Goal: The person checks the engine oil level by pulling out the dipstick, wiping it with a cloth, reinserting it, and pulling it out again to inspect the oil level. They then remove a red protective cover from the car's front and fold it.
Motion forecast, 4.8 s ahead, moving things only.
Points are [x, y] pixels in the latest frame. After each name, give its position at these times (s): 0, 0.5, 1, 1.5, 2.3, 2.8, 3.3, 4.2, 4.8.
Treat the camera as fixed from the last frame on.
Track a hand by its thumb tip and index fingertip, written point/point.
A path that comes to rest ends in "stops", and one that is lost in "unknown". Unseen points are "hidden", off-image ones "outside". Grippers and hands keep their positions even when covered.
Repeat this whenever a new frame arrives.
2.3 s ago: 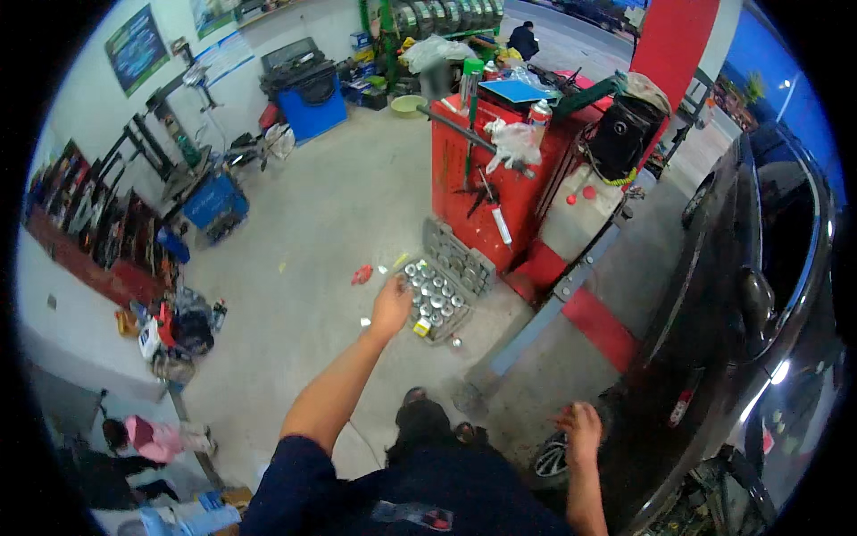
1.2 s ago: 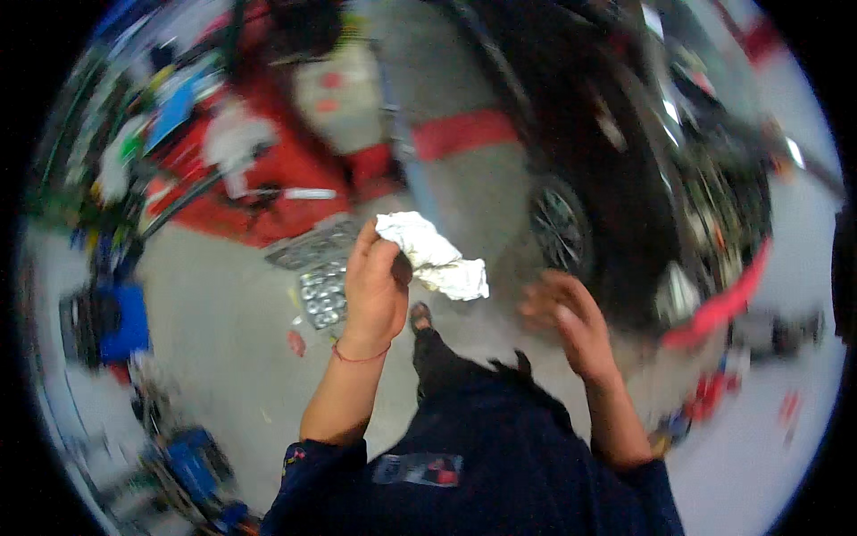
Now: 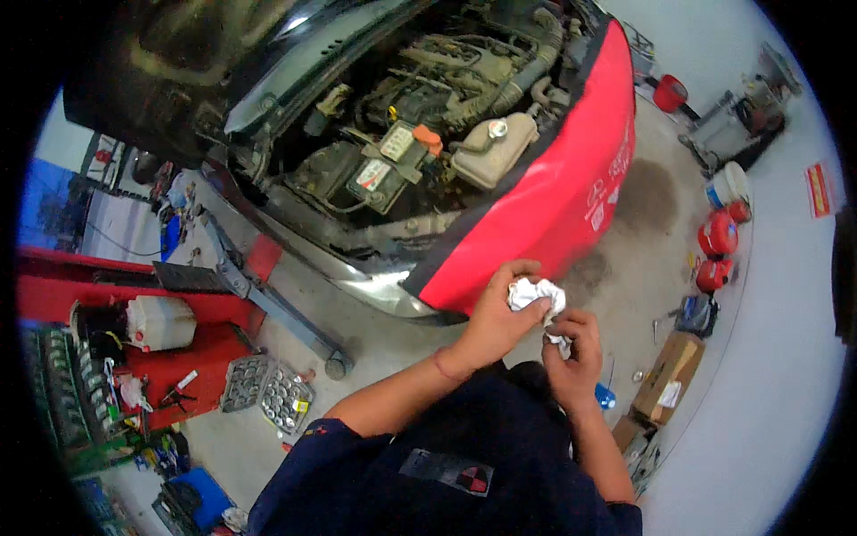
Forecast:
crumpled white cloth: [538, 299] [482, 244] [540, 286] [506, 230] [444, 364] [462, 505] [384, 534] [479, 84] [432, 105]
oil dipstick with yellow handle: [392, 111] [392, 111] [403, 41] outside [477, 268] [446, 394] [499, 354] [672, 93] [580, 25]
left hand: [543, 301]/[536, 270] [484, 277]/[464, 265] [555, 309]/[525, 312] [509, 249]/[487, 248] [437, 345]/[414, 337] [446, 460]/[425, 452] [366, 506]/[352, 499] [457, 89]/[466, 83] [413, 108]/[427, 118]
right hand: [549, 342]/[555, 330] [445, 107]/[446, 109] [371, 114]/[380, 109] outside [483, 259]/[491, 258] [459, 404]/[458, 396] [508, 353]/[520, 345] [680, 92]/[686, 103] [588, 23]/[603, 31]

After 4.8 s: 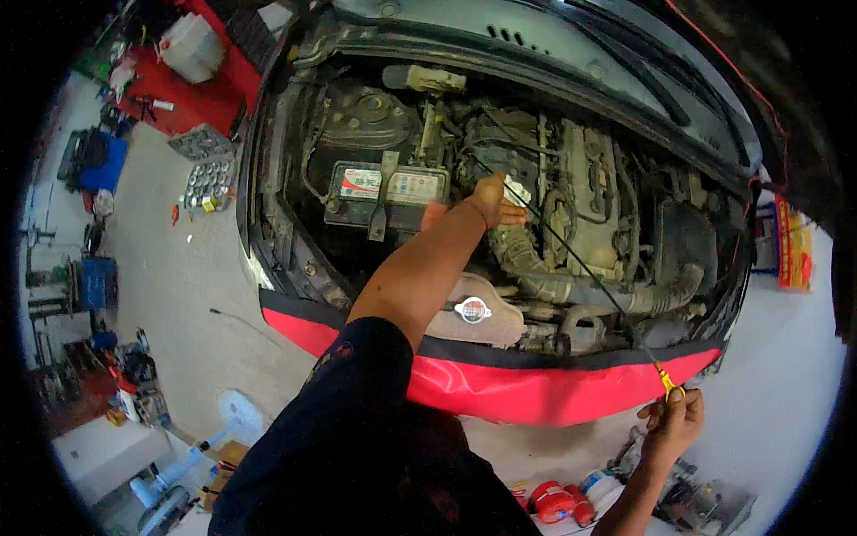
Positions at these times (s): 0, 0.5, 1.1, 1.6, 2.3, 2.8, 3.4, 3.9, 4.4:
crumpled white cloth: [514, 193] [506, 182] [344, 279] [345, 284] [339, 284] [345, 274] [327, 360] [165, 431] [167, 434]
oil dipstick with yellow handle: [669, 386] [724, 84] [642, 31] [512, 142] [491, 157] [608, 61] hidden [753, 467] [745, 496]
left hand: [500, 173]/[502, 191] [483, 162]/[515, 176] [330, 280]/[343, 271] [330, 283]/[341, 274] [328, 285]/[336, 276] [332, 268]/[341, 262] [297, 354]/[335, 334] [168, 445]/[174, 430] [170, 447]/[176, 435]
right hand: [680, 389]/[674, 407] [743, 83]/[737, 74] [648, 14]/[652, 28] [508, 145]/[520, 146] [489, 164]/[495, 163] [609, 59]/[618, 69] unknown

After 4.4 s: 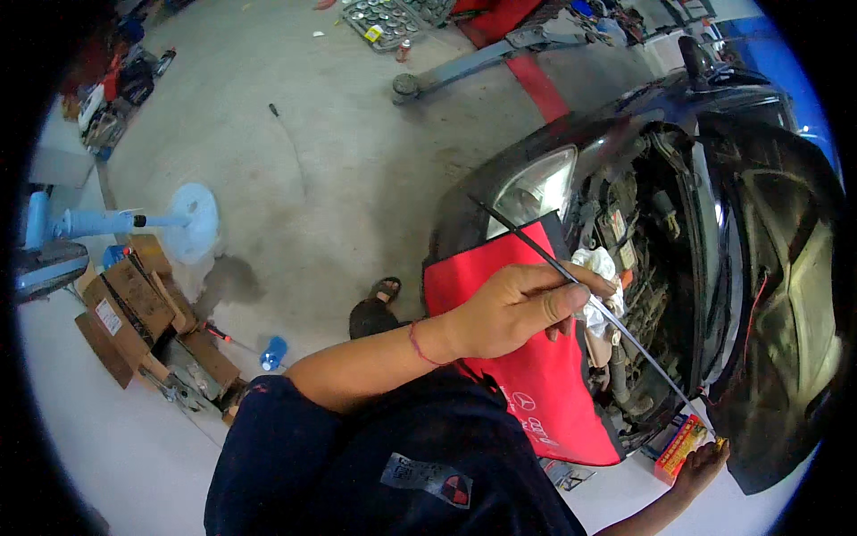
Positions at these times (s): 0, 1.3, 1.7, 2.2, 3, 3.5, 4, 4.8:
crumpled white cloth: [597, 284] [646, 360] [574, 302] [478, 250] [563, 452] [477, 137] [653, 249] [640, 291]
oil dipstick with yellow handle: [719, 442] [628, 477] [620, 422] [539, 345] [530, 422] [556, 432] [621, 473] [653, 434]
left hand: [578, 297]/[599, 294] [635, 362]/[640, 365] [560, 314]/[573, 293] [460, 276]/[485, 232] [557, 471]/[565, 434] [478, 140]/[483, 129] [645, 249]/[655, 228] [641, 293]/[640, 293]
right hand: [726, 444]/[720, 441] [633, 482]/[636, 472] [630, 423]/[626, 413] [542, 351]/[541, 335] [534, 429]/[530, 414] [560, 436]/[555, 427] [626, 478]/[620, 467] [655, 435]/[654, 432]

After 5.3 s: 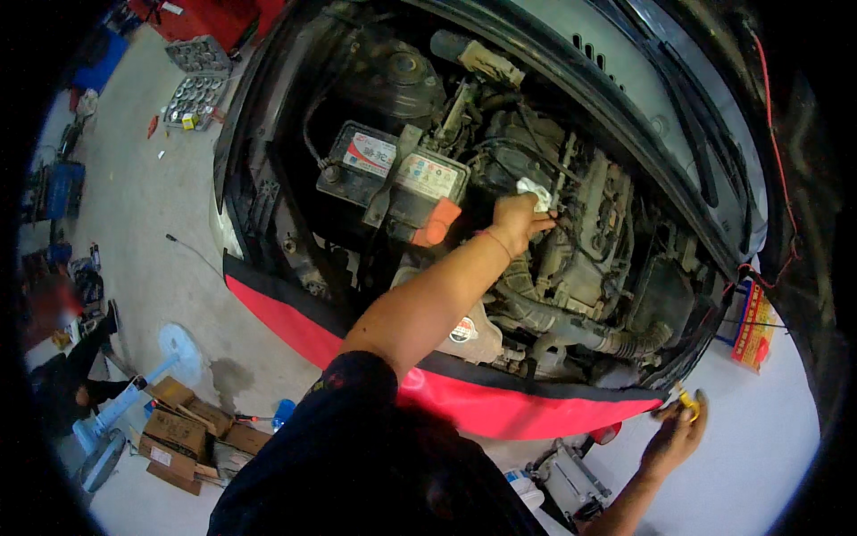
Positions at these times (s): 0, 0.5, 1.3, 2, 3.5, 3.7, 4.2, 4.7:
crumpled white cloth: [534, 196] [354, 244] [339, 268] [342, 274] [343, 261] [348, 258] [395, 479] outside
oil dipstick with yellow handle: [688, 402] [774, 126] [650, 101] [585, 117] [654, 117] [804, 226] hidden outside
left hand: [533, 198]/[539, 202] [358, 260]/[356, 240] [339, 281]/[332, 257] [341, 286]/[340, 263] [341, 275]/[341, 240] [344, 264]/[349, 244] [387, 477]/[408, 454] outside
right hand: [693, 406]/[701, 387] [788, 135]/[774, 110] [675, 92]/[679, 88] [577, 116]/[601, 108] [650, 107]/[662, 117] [825, 236]/[814, 226] unknown

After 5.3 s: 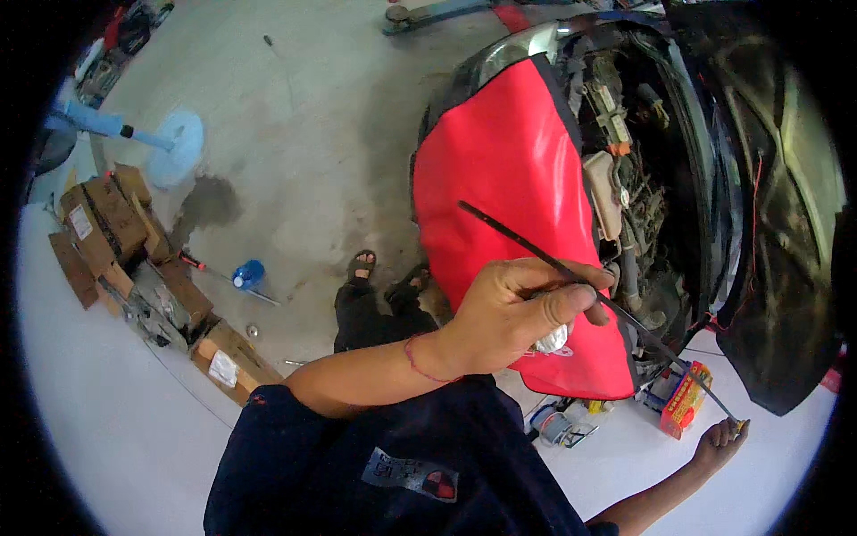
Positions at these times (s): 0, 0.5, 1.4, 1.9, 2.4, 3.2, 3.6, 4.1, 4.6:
crumpled white cloth: [552, 338] [579, 346] [651, 269] [634, 196] [623, 184] [564, 124] stops
oil dipstick with yellow handle: [738, 426] [733, 438] [668, 432] [692, 344] [715, 295] [759, 194] [733, 183] [632, 157] [620, 151]
left hand: [585, 296]/[603, 290] [616, 313]/[631, 308] [673, 253]/[670, 257] [643, 187]/[642, 191] [631, 173]/[630, 178] [566, 111]/[566, 111] [564, 111]/[565, 111] [564, 110]/[565, 109] [570, 105]/[569, 106]
right hand: [747, 425]/[737, 426] [727, 451]/[732, 439] [631, 457]/[629, 450] [681, 361]/[679, 362] [718, 305]/[714, 310] [762, 186]/[764, 191] [730, 180]/[734, 182] [624, 160]/[632, 162] [608, 151]/[618, 156]

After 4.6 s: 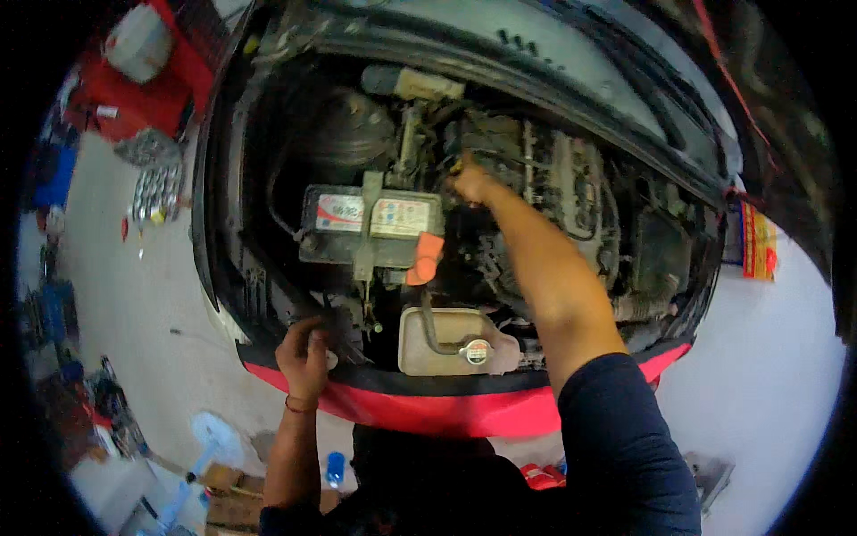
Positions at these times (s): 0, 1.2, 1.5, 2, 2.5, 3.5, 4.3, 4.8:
crumpled white cloth: [329, 359] [490, 440] [401, 479] [379, 483] [445, 452] [256, 533] [92, 310] hidden
left hand: [315, 332]/[319, 320] [490, 452]/[478, 447] [405, 487]/[397, 484] [382, 489]/[377, 487] [448, 467]/[437, 457] [259, 534]/[238, 520] [92, 325]/[96, 327] unknown
right hand: [446, 184]/[467, 156] [622, 341]/[622, 331] [592, 251]/[608, 229] [584, 253]/[599, 227] [602, 293]/[597, 278] outside/[259, 529] [101, 312]/[111, 309] [147, 234]/[161, 234]

